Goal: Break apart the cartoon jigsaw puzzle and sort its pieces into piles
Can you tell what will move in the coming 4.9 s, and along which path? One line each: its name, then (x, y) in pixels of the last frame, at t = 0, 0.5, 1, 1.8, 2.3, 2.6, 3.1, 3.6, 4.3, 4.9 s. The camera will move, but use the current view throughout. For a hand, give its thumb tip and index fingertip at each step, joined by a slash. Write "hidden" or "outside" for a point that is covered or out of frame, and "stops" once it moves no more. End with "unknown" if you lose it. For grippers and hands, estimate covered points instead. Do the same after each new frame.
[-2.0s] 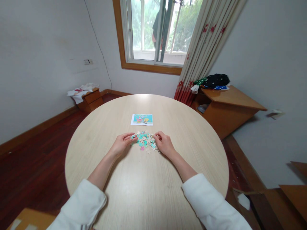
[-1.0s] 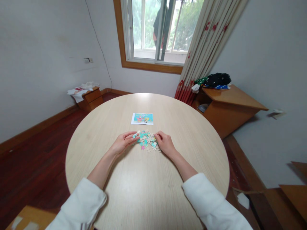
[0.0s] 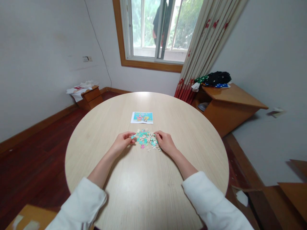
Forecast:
left hand: (136, 138)/(136, 135) (136, 142)/(137, 138) (137, 143)/(139, 139) (136, 142)/(138, 140) (136, 142)/(138, 141) (133, 139)/(136, 140) (130, 141)/(130, 140) (136, 143)/(137, 143) (136, 140)/(136, 142) (142, 147)/(142, 138)
right hand: (156, 134)/(152, 135) (154, 147)/(153, 133) (154, 138)/(153, 137) (157, 134)/(154, 134) (151, 144)/(150, 138) (154, 140)/(152, 139) (159, 134)/(155, 135) (149, 145)/(146, 139) (157, 137)/(154, 133) (156, 143)/(152, 137)

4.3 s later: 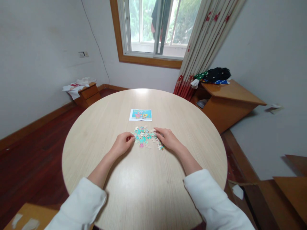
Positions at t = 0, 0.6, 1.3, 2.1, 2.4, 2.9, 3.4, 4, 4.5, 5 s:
pile of jigsaw puzzle pieces: (146, 136) (146, 135) (145, 136) (144, 135) (142, 134) (150, 133) (150, 129) stops
pink puzzle piece: (141, 145) (141, 145) (141, 145) (141, 145) (141, 145) (140, 147) (147, 142) stops
left hand: (134, 138)/(135, 139) (140, 145)/(141, 135) (138, 135)/(140, 133) (137, 131)/(135, 133) (134, 130)/(133, 132) (132, 133)/(133, 134) (134, 136)/(135, 137) (133, 137)/(134, 137) (122, 131)/(124, 131) (115, 129)/(118, 129)
right hand: (156, 134)/(152, 130) (154, 141)/(151, 134) (152, 133)/(147, 130) (153, 134)/(149, 133) (147, 138)/(143, 134) (140, 149)/(138, 138) (148, 140)/(147, 133) (151, 138)/(147, 134) (150, 138)/(146, 134) unknown

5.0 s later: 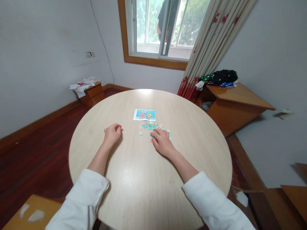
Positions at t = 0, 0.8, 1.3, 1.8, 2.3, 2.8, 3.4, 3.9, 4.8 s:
pink puzzle piece: (152, 141) (152, 141) (152, 141) (152, 141) (152, 141) (152, 141) (145, 142) (140, 138) hidden
pale green puzzle piece: (141, 134) (134, 131) hidden hidden hidden hidden hidden hidden hidden
teal puzzle piece: hidden hidden hidden hidden hidden hidden hidden (154, 137) (136, 135)
left hand: (120, 128)/(122, 128) (133, 132)/(135, 129) (142, 137)/(143, 130) (136, 130)/(137, 134) (133, 132)/(135, 135) (128, 131)/(130, 134) (135, 136)/(137, 139) (136, 138)/(137, 143) (132, 135)/(134, 140)

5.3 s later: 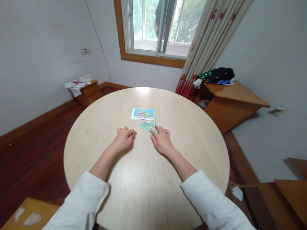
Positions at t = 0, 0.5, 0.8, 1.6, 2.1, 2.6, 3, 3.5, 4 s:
teal puzzle piece: hidden (145, 134) (145, 134) (136, 133) hidden hidden hidden hidden hidden
left hand: (131, 135)/(135, 138) (135, 137)/(138, 139) (140, 142)/(144, 145) (132, 136)/(136, 138) (130, 133)/(134, 134) (132, 136)/(135, 140) (128, 132)/(132, 134) (129, 132)/(132, 137) (128, 132)/(132, 136)
right hand: (152, 136)/(150, 131) (151, 137)/(149, 131) (151, 138)/(148, 132) (150, 139)/(147, 134) (146, 142)/(143, 138) (148, 138)/(143, 135) (146, 143)/(141, 142) (157, 139)/(155, 139) (154, 140)/(151, 139)

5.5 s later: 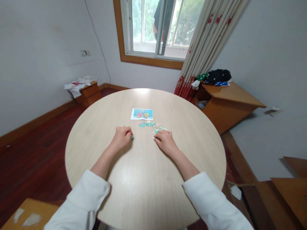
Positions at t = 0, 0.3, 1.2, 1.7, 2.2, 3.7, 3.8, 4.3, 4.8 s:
light green puzzle piece: hidden hidden (146, 141) (136, 145) (136, 145) hidden hidden hidden hidden
left hand: (129, 133)/(132, 138) (123, 129)/(126, 132) (125, 130)/(127, 133) (125, 130)/(127, 133) (126, 131)/(128, 133) (139, 142)/(142, 144) (139, 141)/(142, 143) (139, 139)/(141, 141) (139, 138)/(140, 140)
right hand: (154, 139)/(154, 139) (154, 138)/(154, 140) (152, 140)/(150, 141) (150, 141)/(146, 137) (152, 142)/(145, 139) (152, 138)/(155, 138) (155, 136)/(155, 135) (157, 135)/(157, 136) (156, 136)/(156, 140)

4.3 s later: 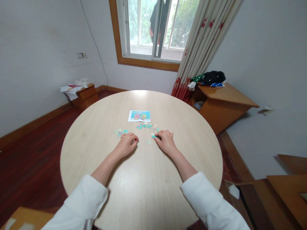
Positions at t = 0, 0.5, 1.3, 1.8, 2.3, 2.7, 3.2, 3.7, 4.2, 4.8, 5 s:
teal puzzle piece: hidden hidden hidden hidden hidden (166, 144) (171, 134) (172, 137) hidden hidden hidden
right hand: (154, 137)/(154, 138) (154, 138)/(153, 141) (163, 137)/(162, 136) (170, 133)/(171, 138) (165, 140)/(167, 140) (163, 147)/(165, 146) (171, 131)/(169, 132) (175, 129)/(175, 133) (164, 135)/(164, 134) (168, 126)/(167, 129) (167, 128)/(165, 128)

